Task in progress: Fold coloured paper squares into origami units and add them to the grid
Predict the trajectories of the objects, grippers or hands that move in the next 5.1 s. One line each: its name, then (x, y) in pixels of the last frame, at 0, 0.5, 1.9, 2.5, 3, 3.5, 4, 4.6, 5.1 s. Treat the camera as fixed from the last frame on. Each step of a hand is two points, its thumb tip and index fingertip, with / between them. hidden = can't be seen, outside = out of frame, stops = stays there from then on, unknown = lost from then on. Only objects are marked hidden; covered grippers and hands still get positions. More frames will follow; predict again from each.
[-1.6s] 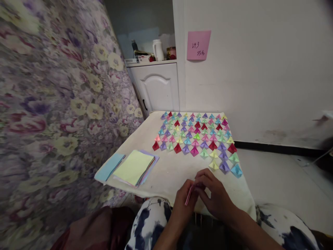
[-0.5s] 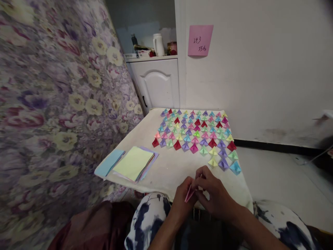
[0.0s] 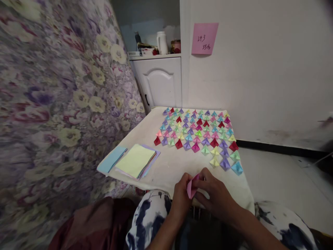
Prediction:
pink origami paper: (193, 186) (192, 179) (195, 177) (199, 179) (197, 180) (196, 181) (195, 180) (193, 179) (192, 178)
left hand: (198, 187)/(194, 188) (193, 187)/(192, 187) (195, 179)/(194, 182) (197, 179)/(198, 187) (198, 179)/(200, 187) (197, 179)/(196, 187) (196, 178)/(194, 187) (194, 178)/(194, 185) (192, 178)/(194, 185)
right hand: (198, 193)/(191, 191) (197, 188)/(191, 190) (200, 179)/(197, 164) (199, 172)/(202, 178) (197, 176)/(200, 180) (196, 176)/(198, 180) (197, 175)/(197, 173) (195, 178)/(196, 178) (197, 179)/(194, 180)

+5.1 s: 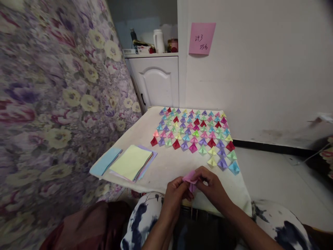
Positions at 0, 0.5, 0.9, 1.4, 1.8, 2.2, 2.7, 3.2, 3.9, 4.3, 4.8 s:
pink origami paper: (190, 180) (191, 180) (190, 178) (191, 177) (191, 176) (196, 183) (197, 184) (195, 184) (191, 179) stops
left hand: (191, 180)/(192, 186) (187, 177)/(194, 183) (187, 176)/(193, 181) (189, 176)/(193, 182) (191, 179)/(192, 182) (196, 182)/(196, 186) (197, 185)/(194, 184) (196, 184)/(193, 183) (193, 181)/(192, 183) stops
right hand: (196, 180)/(193, 182) (200, 183)/(193, 185) (197, 182)/(195, 177) (194, 178)/(196, 181) (193, 180)/(195, 181) (197, 174)/(199, 179) (196, 178)/(196, 180) (194, 182)/(194, 182) (192, 180)/(194, 184) stops

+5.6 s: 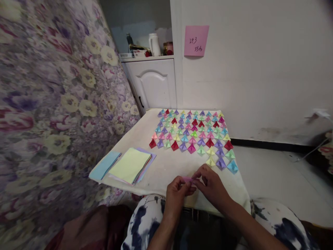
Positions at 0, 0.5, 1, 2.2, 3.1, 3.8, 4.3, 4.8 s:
pink origami paper: (189, 181) (189, 181) (190, 182) (190, 179) (191, 179) (192, 183) (196, 155) (197, 152)
left hand: (191, 182)/(191, 184) (192, 183)/(191, 186) (193, 184)/(193, 186) (189, 181)/(190, 178) (191, 180)/(190, 184) (196, 184)/(197, 192) (198, 161)/(198, 162) (201, 153)/(200, 158)
right hand: (195, 181)/(194, 181) (196, 181)/(194, 182) (193, 181)/(194, 184) (192, 184)/(192, 189) (195, 181)/(192, 171) (195, 179)/(194, 181) (198, 150)/(198, 152) (200, 148)/(199, 150)

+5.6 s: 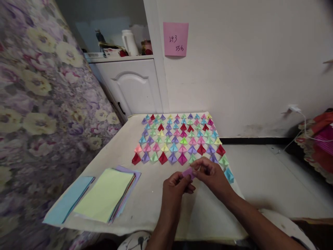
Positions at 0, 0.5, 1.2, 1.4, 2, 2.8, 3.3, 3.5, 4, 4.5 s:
pink origami paper: (189, 173) (189, 174) (185, 176) (185, 176) (184, 174) (189, 176) (191, 180) (191, 180) (190, 179) (188, 179)
left hand: (191, 175)/(191, 179) (191, 176)/(192, 181) (188, 181)/(189, 182) (186, 180)/(189, 181) (185, 174)/(186, 178) (189, 179)/(189, 182) (192, 180)/(192, 182) (192, 180)/(191, 182) (191, 179)/(189, 175) (189, 178)/(186, 178)
right hand: (194, 171)/(192, 167) (192, 174)/(192, 174) (192, 181)/(187, 184) (192, 181)/(186, 184) (188, 177)/(188, 173) (191, 171)/(191, 172) (192, 173)/(194, 175) (192, 175)/(194, 177) (191, 173)/(193, 178) (190, 176)/(192, 179)

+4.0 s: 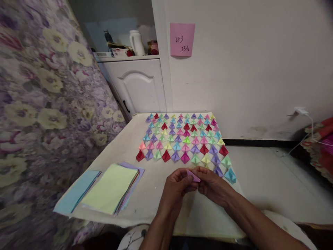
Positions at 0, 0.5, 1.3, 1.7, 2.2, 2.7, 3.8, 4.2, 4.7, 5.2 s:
left hand: (194, 175)/(192, 172) (192, 175)/(189, 175) (191, 175)/(190, 174) (190, 177)/(191, 169) (187, 173)/(187, 170) (189, 173)/(189, 173) (185, 180)/(191, 178) (188, 177)/(191, 174) (188, 178)/(192, 175) (184, 177)/(189, 177)
right hand: (194, 171)/(196, 175) (193, 173)/(195, 176) (192, 177)/(191, 180) (194, 174)/(193, 178) (193, 171)/(193, 173) (193, 172)/(192, 173) (193, 178)/(195, 176) (194, 176)/(195, 175) (195, 177)/(193, 178) (195, 178)/(193, 178)

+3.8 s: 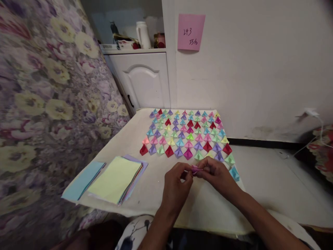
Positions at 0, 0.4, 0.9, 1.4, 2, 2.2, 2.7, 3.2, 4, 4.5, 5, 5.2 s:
left hand: (189, 174)/(195, 172) (193, 171)/(196, 169) (192, 173)/(197, 170) (188, 172)/(193, 172) (192, 169)/(189, 167) (191, 174)/(191, 167) (191, 173)/(191, 167) (188, 175)/(196, 172) (190, 176)/(194, 176) (188, 176)/(193, 177) stops

